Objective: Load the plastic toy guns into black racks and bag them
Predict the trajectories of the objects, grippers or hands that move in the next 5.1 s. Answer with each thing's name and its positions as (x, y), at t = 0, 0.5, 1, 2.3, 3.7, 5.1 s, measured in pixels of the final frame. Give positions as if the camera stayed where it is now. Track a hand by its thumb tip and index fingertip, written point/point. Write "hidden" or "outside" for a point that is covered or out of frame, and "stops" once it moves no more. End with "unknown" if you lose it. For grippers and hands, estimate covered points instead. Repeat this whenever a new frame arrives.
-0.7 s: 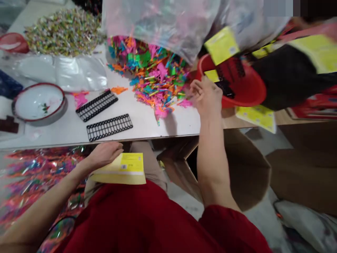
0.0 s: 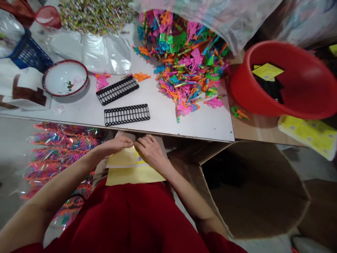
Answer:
black plastic rack: (127, 115) (127, 115) (127, 115) (137, 114) (139, 106) (140, 107)
yellow sticker label: (141, 155) (143, 157) (142, 158) (148, 120) (144, 106) (146, 107)
pale yellow sticker backing sheet: (132, 167) (133, 167) (131, 169) (132, 160) stops
left hand: (135, 145)/(131, 150) (136, 147)/(133, 150) (136, 146)/(135, 150) (137, 134)/(137, 128) (148, 124)/(144, 113) (147, 129)/(145, 117)
right hand: (138, 147)/(133, 145) (138, 148)/(135, 146) (142, 153)/(136, 149) (155, 116)/(159, 117) (152, 103)/(155, 103) (154, 101)/(157, 102)

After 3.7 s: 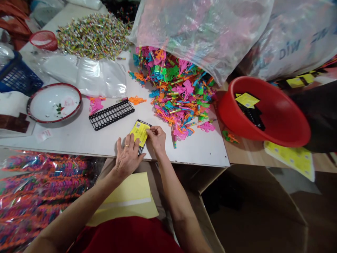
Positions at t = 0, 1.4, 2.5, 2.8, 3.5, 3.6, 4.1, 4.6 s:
left hand: (143, 152)/(139, 139) (142, 156)/(140, 143) (142, 155)/(140, 141) (141, 155)/(139, 142) (140, 156)/(144, 142) (139, 155)/(144, 143) (138, 156)/(139, 145) (134, 139)/(140, 132)
right hand: (147, 129)/(150, 129) (150, 128)/(152, 128) (151, 129)/(151, 128) (152, 130)/(152, 129) (151, 130)/(151, 129) (151, 131)/(151, 129) (152, 131)/(154, 129) (151, 138)/(152, 132)

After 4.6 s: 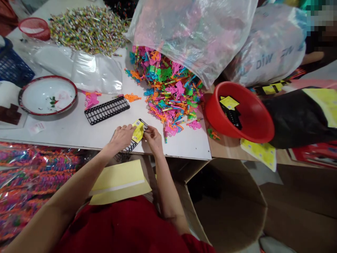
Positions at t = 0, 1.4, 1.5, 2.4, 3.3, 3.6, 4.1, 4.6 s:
yellow sticker label: (137, 131) (136, 129) (136, 129) (138, 136) (138, 135) (138, 137) stops
left hand: (130, 133)/(135, 128) (128, 133)/(135, 130) (129, 133)/(135, 131) (131, 150)/(131, 131) (133, 149)/(129, 126) (132, 149)/(130, 128) (132, 150)/(132, 133) (131, 151)/(133, 136)
right hand: (145, 133)/(147, 127) (140, 130)/(139, 130) (140, 127)/(138, 128) (145, 142)/(142, 141) (144, 141)/(140, 139) (146, 144)/(141, 141) (145, 145)/(141, 143) (144, 146)/(141, 145)

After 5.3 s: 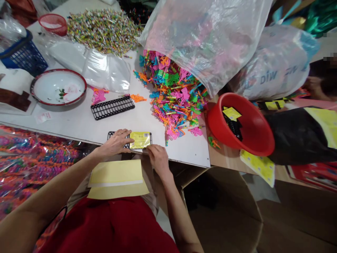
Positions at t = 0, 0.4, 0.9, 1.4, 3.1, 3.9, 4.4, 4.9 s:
black plastic rack: (130, 140) (130, 140) (130, 141) (130, 141) (251, 100) (242, 126) stops
yellow sticker label: (140, 140) (140, 140) (139, 142) (139, 141) (255, 113) (243, 132) stops
left hand: (129, 151)/(132, 141) (129, 150)/(132, 141) (129, 151)/(133, 142) (130, 150)/(134, 142) (175, 146)/(178, 139) (192, 162)/(203, 159) (194, 166)/(204, 162) (110, 116)/(113, 112)
right hand: (149, 148)/(146, 147) (148, 134)/(146, 134) (149, 139)/(147, 140) (148, 132)/(146, 131) (270, 140)/(278, 134) unknown

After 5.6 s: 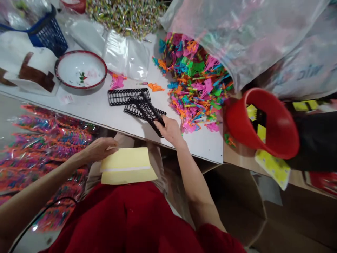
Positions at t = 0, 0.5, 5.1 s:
bunch of black plastic racks: (146, 112) (149, 118) (149, 118)
left hand: (116, 148)/(117, 148) (118, 160)/(122, 153) unknown
right hand: (153, 122)/(154, 122) (141, 143)/(139, 135) unknown

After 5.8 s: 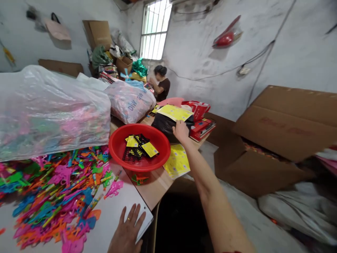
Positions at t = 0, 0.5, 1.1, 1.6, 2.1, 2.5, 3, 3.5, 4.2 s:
stack of yellow label sheets: (175, 112) (173, 114) (183, 164) (174, 169) (167, 167) stops
sheet of yellow labels: hidden hidden hidden (174, 178) (160, 205) outside outside outside hidden
left hand: (135, 240)/(145, 213) (133, 243)/(146, 213) (135, 236)/(142, 214) (136, 239)/(141, 215) (125, 240)/(146, 238) outside outside outside unknown
right hand: (174, 128)/(176, 122) (178, 123)/(178, 124) (191, 184)/(187, 183) (179, 201)/(172, 197) (175, 234)/(167, 229) outside outside outside outside

